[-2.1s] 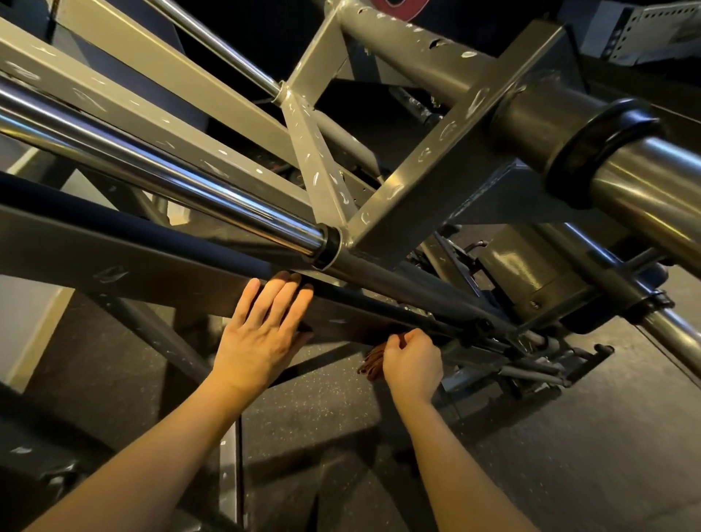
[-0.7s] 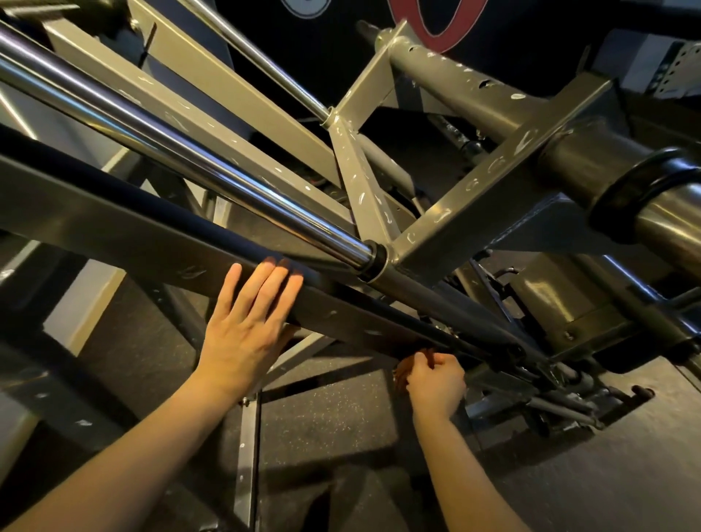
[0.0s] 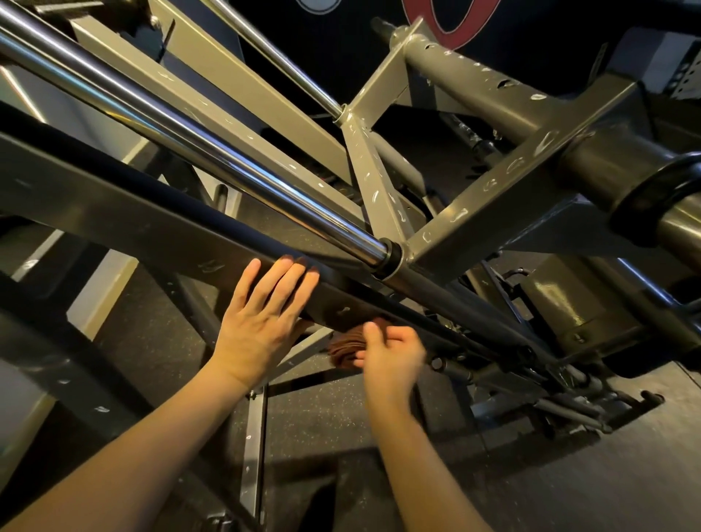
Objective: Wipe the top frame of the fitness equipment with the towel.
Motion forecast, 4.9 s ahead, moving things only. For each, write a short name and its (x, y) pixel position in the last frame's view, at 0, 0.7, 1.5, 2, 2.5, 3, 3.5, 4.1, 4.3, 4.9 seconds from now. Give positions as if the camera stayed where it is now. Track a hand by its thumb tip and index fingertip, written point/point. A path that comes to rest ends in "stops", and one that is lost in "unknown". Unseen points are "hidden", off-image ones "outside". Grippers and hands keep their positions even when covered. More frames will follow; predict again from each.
reddish-brown towel: (350, 344) (333, 338) (374, 346) (373, 343) (346, 330) (333, 323) (304, 314) (330, 323) (329, 324) (264, 301)
left hand: (301, 312)/(305, 263) (299, 315)/(306, 266) (303, 309)/(307, 264) (306, 307)/(306, 263) (304, 310)/(304, 264) (295, 315)/(306, 265) (220, 280)/(219, 221) stops
right hand: (372, 328)/(380, 325) (341, 328)/(349, 323) (383, 337)/(386, 324) (388, 338)/(388, 341) (334, 334)/(341, 334) (322, 330)/(330, 328) (297, 314)/(306, 317) (331, 321)/(346, 310) (344, 312)/(356, 306) (267, 298)/(275, 290)

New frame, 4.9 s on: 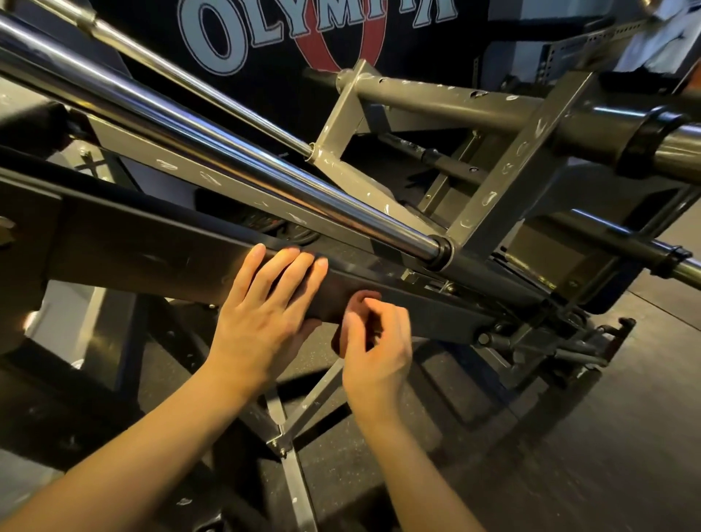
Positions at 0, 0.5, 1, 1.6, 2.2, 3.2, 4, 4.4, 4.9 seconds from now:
reddish-brown towel: (355, 317) (409, 325) (380, 321) (291, 311) (279, 306) (372, 323) (287, 302) (121, 273) (110, 266)
left hand: (309, 308)/(307, 252) (311, 309)/(310, 252) (256, 315)/(257, 232) (235, 303)/(234, 227) (234, 298)/(234, 226) (238, 296)/(235, 223) (81, 269)/(40, 173) (76, 270)/(35, 173) (73, 271)/(41, 174)
right hand: (356, 313)/(362, 304) (422, 312)/(431, 301) (388, 303)/(396, 296) (292, 303)/(302, 291) (276, 329)/(272, 313) (385, 304)/(395, 293) (290, 291)/(296, 275) (114, 297)/(115, 274) (98, 297)/(97, 272)

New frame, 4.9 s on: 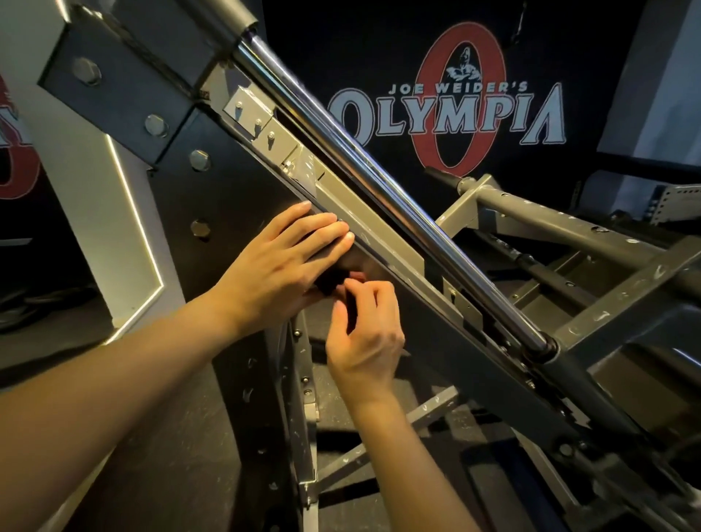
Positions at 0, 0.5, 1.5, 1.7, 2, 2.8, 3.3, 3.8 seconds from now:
reddish-brown towel: (350, 285) (339, 277) (366, 264) (324, 345) (357, 389) (249, 237) (256, 218) (296, 328)
left hand: (327, 281)/(347, 228) (310, 272)/(318, 198) (302, 315)/(308, 256) (283, 348)/(282, 296) (301, 352)/(294, 316) (231, 307)/(178, 248) (229, 313)/(177, 253) (229, 328)/(183, 263)
right hand: (339, 301)/(343, 286) (330, 297)/(333, 281) (363, 276)/(369, 260) (324, 349)/(326, 333) (366, 367)/(369, 357) (262, 225)/(258, 207) (264, 188)/(272, 175) (299, 329)/(299, 309)

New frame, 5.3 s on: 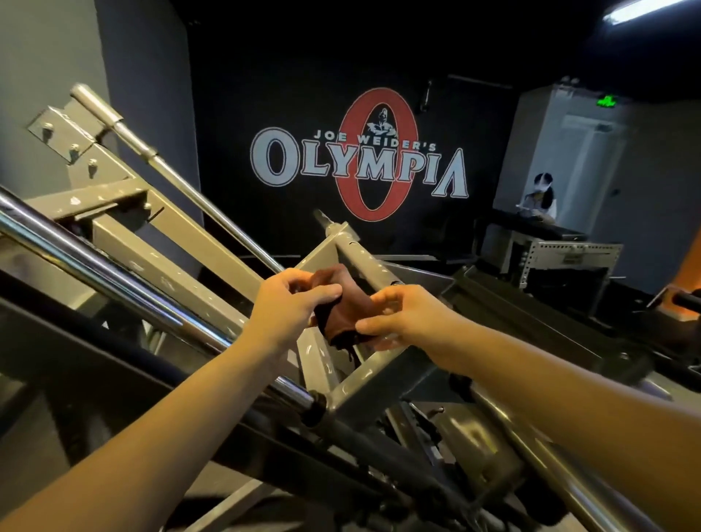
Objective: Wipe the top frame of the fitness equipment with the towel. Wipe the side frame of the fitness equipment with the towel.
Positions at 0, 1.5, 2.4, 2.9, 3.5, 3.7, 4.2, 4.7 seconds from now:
reddish-brown towel: (344, 307) (410, 323) (420, 313) (420, 316) (396, 336) (351, 377) (350, 368) (361, 378)
left hand: (339, 287)/(329, 281) (411, 337)/(407, 316) (421, 329)/(421, 306) (419, 335)/(421, 313) (394, 364)/(397, 338) (349, 411)/(356, 384) (350, 385)/(354, 367) (351, 404)/(366, 380)
right hand: (356, 327)/(356, 311) (436, 308)/(435, 280) stops

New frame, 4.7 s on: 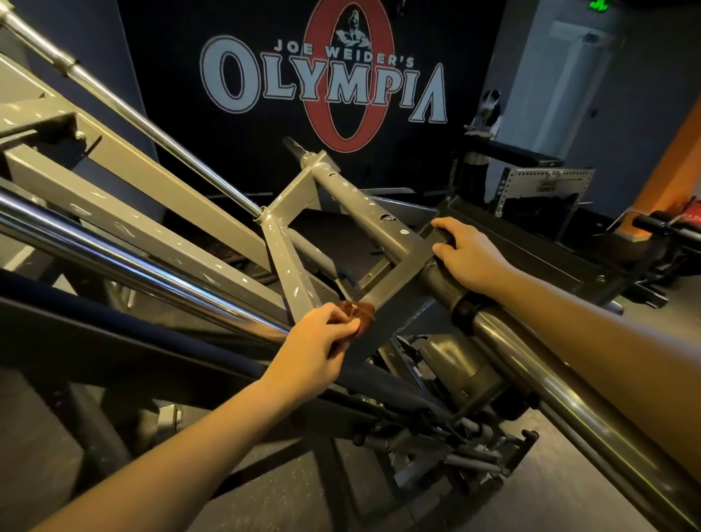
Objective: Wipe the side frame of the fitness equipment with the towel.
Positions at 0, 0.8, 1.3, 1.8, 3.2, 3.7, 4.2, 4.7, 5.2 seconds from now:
reddish-brown towel: (357, 318) (344, 328) (349, 308) (351, 360) (406, 212) (398, 212) (426, 224) (416, 228) (394, 219)
left hand: (348, 344)/(362, 320) (343, 345)/(347, 319) (343, 320)/(345, 292) (348, 377)/(360, 354) (401, 211)/(403, 208) (398, 214)/(397, 205) (421, 230)/(428, 225) (408, 237)/(415, 229) (391, 230)/(390, 217)
right hand: (435, 243)/(434, 215) (435, 241)/(435, 214) (435, 241)/(434, 214) (434, 242)/(434, 214) (415, 237)/(416, 241) (414, 237)/(414, 242) (415, 240)/(430, 222) (412, 245)/(418, 240) (422, 224)/(418, 241)

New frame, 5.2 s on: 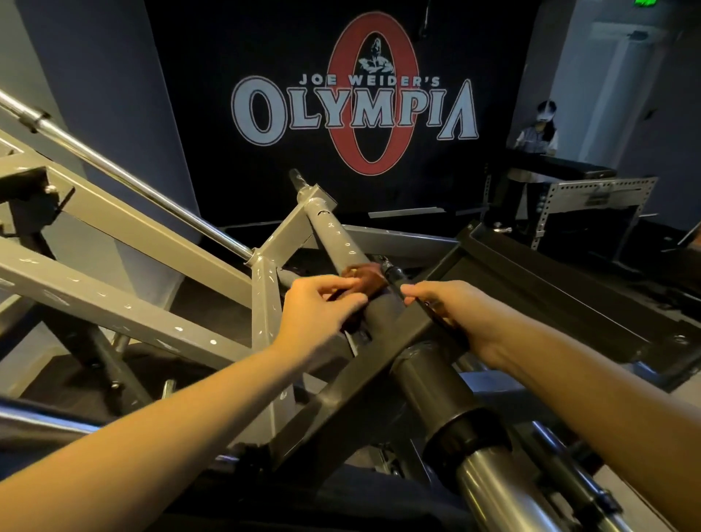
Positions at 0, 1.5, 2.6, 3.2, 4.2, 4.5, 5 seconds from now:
reddish-brown towel: (364, 281) (355, 233) (368, 240) (350, 239) (321, 231) (315, 229) (336, 212)
left hand: (359, 296)/(360, 278) (354, 238)/(363, 230) (366, 240)/(372, 236) (344, 247)/(348, 233) (325, 239)/(321, 235) (319, 236)/(312, 233) (337, 212)/(340, 208)
right hand: (397, 291)/(398, 309) (353, 284)/(365, 286) (360, 280)/(376, 305) (356, 258)/(368, 260) (335, 259)/(354, 244) stops

